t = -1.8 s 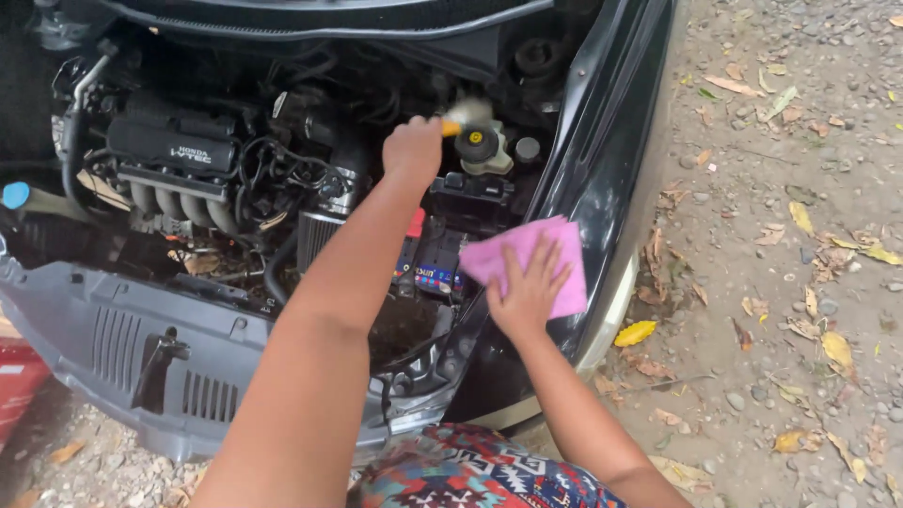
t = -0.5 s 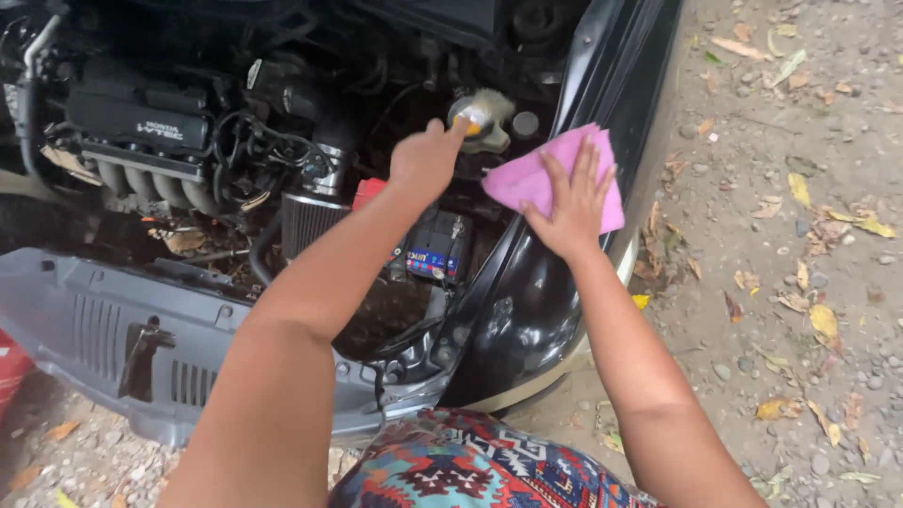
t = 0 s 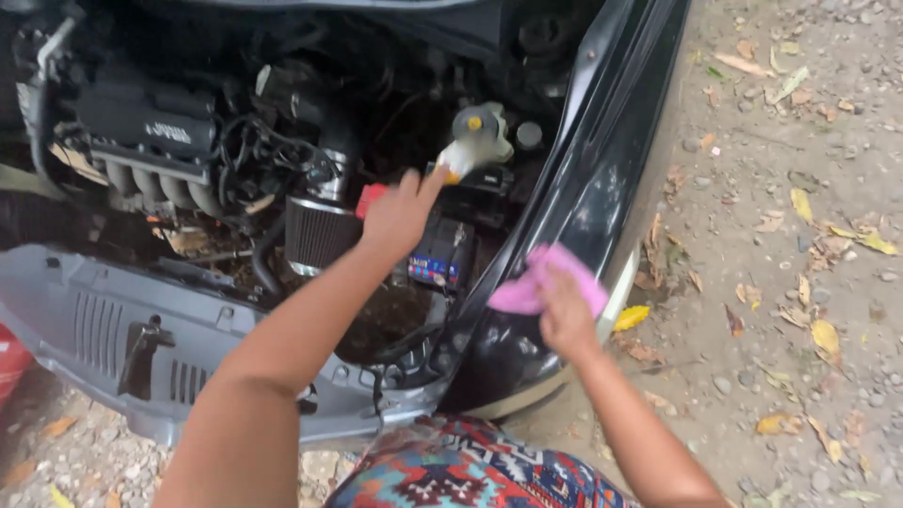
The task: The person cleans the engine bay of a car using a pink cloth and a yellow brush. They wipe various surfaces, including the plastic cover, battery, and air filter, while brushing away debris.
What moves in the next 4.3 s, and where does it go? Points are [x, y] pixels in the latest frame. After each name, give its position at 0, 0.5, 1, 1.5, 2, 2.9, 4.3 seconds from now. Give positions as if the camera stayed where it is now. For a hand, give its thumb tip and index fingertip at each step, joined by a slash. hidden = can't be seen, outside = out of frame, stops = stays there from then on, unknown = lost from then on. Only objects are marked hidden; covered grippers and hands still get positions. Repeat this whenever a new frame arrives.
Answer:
yellow-handled paint brush: [453, 171] [490, 183] [509, 110] [527, 38] [553, 39] [526, 28] [517, 28]
pink cloth: [552, 285] [585, 203] stops
left hand: [420, 201]/[443, 169] [472, 202]/[490, 176] [507, 68]/[511, 76] [504, 47]/[507, 53] [511, 37]/[521, 52] [535, 16]/[526, 11] [497, 28]/[499, 20]
right hand: [541, 300]/[535, 275] [568, 217]/[576, 188] stops

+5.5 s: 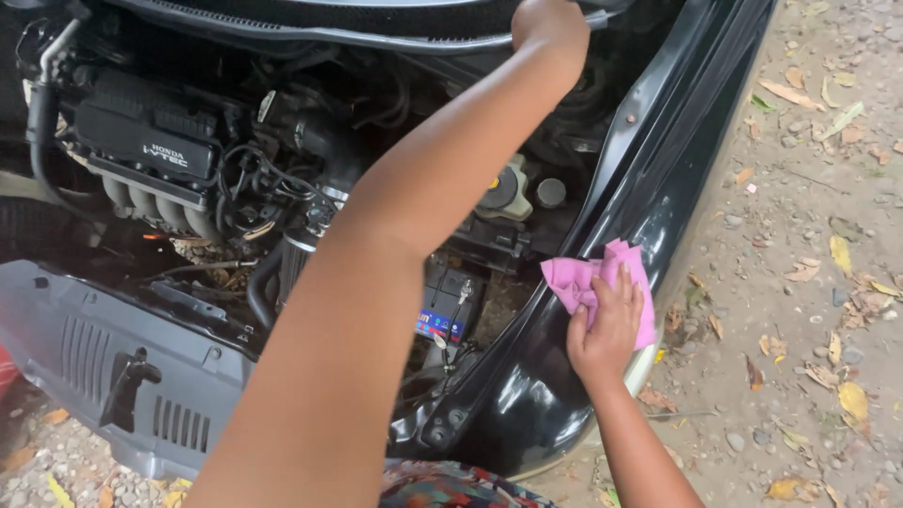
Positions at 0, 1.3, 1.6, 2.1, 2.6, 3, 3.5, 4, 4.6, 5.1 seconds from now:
yellow-handled paint brush: hidden [626, 55] hidden hidden hidden [622, 38] [603, 98] [565, 142] [499, 218] [310, 338]
pink cloth: [602, 291] [605, 289] [603, 288] [604, 289] [602, 287] [601, 284] [603, 285] [604, 280] [644, 110] [562, 293]
left hand: [554, 58]/[557, 55] [606, 28]/[614, 31] [625, 33]/[632, 37] [629, 37]/[633, 41] [611, 63]/[619, 60] [621, 38]/[624, 46] [606, 85]/[619, 69] [627, 56]/[633, 54] [469, 219]/[486, 221] [299, 369]/[307, 331]
right hand: [587, 308]/[591, 282] [585, 304]/[593, 278] [586, 305]/[590, 279] [586, 308]/[587, 285] [585, 307]/[590, 281] [580, 302]/[591, 275] [584, 302]/[594, 276] [589, 300]/[592, 276] [647, 122]/[696, 73] [537, 289]/[559, 261]

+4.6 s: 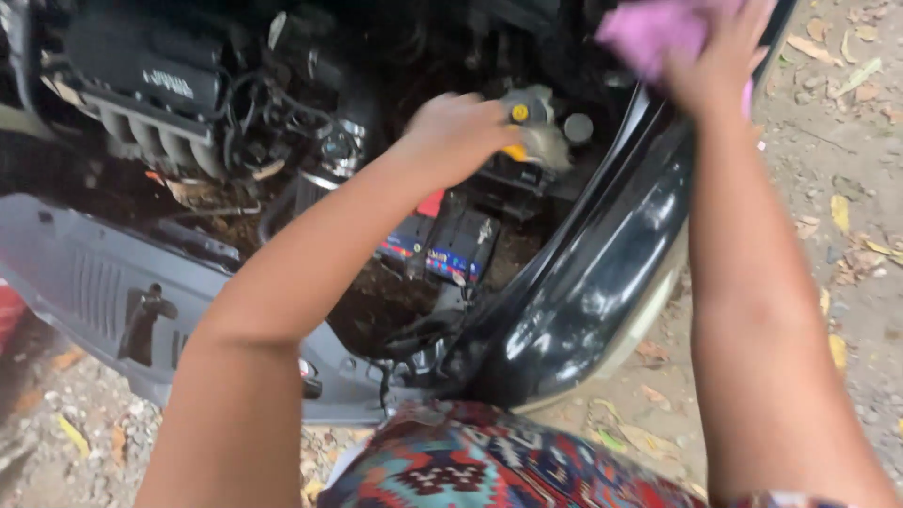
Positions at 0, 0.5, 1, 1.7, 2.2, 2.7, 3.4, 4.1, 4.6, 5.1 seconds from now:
yellow-handled paint brush: [516, 150] [323, 270] [420, 307] [369, 379] [443, 359] [359, 423] [507, 294] [328, 470] [378, 428] [348, 439]
pink cloth: [670, 40] [575, 230] [609, 272] [629, 299] [525, 357] [601, 310] [594, 311] [586, 315] [590, 300] [596, 296]
left hand: [485, 149]/[503, 153] [312, 301]/[320, 262] [403, 331]/[414, 305] [358, 404]/[368, 381] [424, 378]/[439, 356] [347, 451]/[368, 432] [489, 324]/[510, 297] [327, 506]/[331, 479] [397, 448]/[393, 444] [348, 457]/[349, 440]
right hand: [673, 52]/outside [550, 227]/[574, 197] [591, 273]/[624, 252] [621, 313]/[648, 297] [524, 363]/[519, 341] [589, 315]/[615, 301] [580, 319]/[617, 310] [578, 322]/[613, 310] [583, 307]/[619, 299] [592, 310]/[621, 302]

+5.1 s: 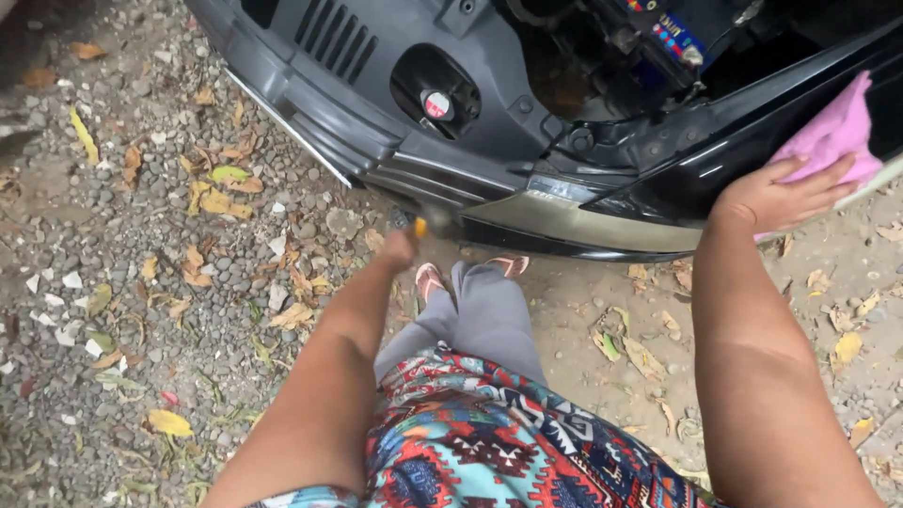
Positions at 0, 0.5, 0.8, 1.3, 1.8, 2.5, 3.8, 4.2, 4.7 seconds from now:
yellow-handled paint brush: [420, 226] [452, 242] [456, 238] [358, 153] [338, 133] [325, 161] [336, 133] [274, 101] [388, 169]
pink cloth: [832, 144] [810, 159] [808, 164] [808, 163] [811, 157] [828, 152] [826, 148] stops
left hand: [418, 241]/[419, 228] [456, 256]/[451, 238] [448, 252]/[451, 238] [364, 187]/[348, 149] [334, 159]/[335, 131] [300, 170]/[314, 155] [341, 159]/[337, 143] [288, 129]/[278, 106] [385, 196]/[381, 170]
right hand: [815, 159]/[861, 158] [821, 163]/[848, 173] [827, 158]/[829, 173] [826, 158]/[843, 170] [829, 155]/[858, 165] [831, 158]/[875, 163] [826, 156]/[872, 154] [831, 154]/[874, 157] [821, 149]/[868, 150]

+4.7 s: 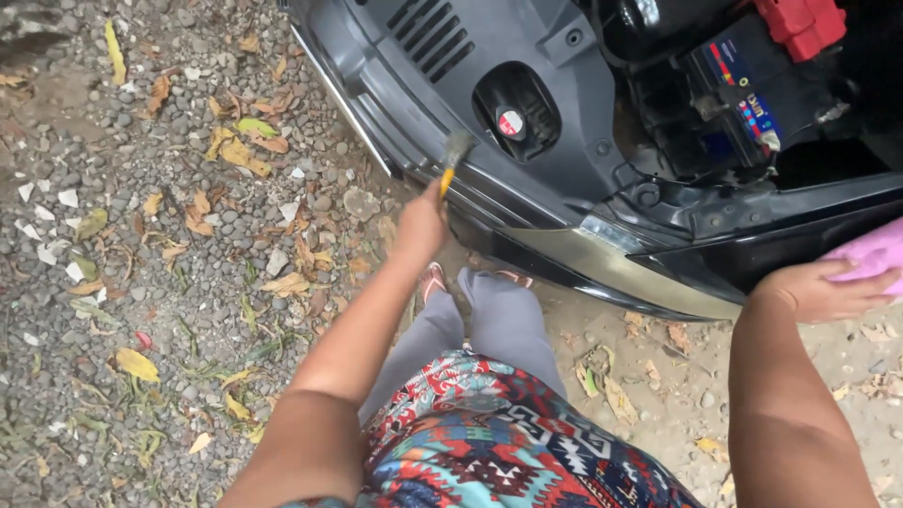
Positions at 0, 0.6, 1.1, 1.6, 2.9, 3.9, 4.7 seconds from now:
yellow-handled paint brush: [447, 176] [508, 91] [631, 173] [588, 129] [812, 105] [755, 96] outside
pink cloth: [868, 257] [883, 254] [883, 260] [755, 239] outside outside outside
left hand: [439, 203]/[440, 175] [498, 122]/[499, 91] [593, 193]/[616, 157] [574, 170]/[578, 129] [770, 104]/[792, 104] [728, 84]/[750, 86] [761, 16]/outside
right hand: [866, 260]/outside [865, 264]/outside [859, 264]/[902, 271] [732, 252]/[731, 229] outside outside outside

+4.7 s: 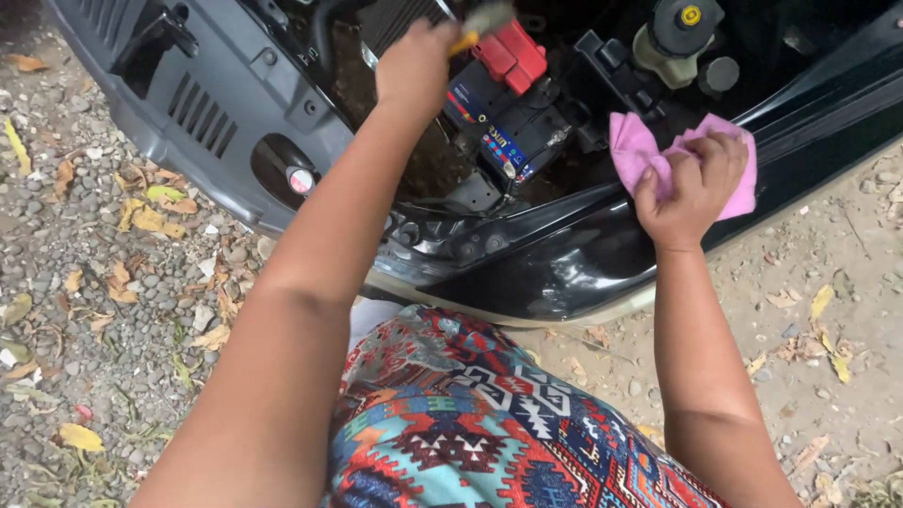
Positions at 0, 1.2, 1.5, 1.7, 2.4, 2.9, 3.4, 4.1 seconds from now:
yellow-handled paint brush: [467, 40] [484, 46] [487, 16] [471, 15] [483, 19] outside outside outside
left hand: [435, 66]/[456, 46] [453, 81]/[482, 53] [470, 36]/[480, 15] [456, 31]/[462, 11] [467, 33]/[480, 18] outside outside outside

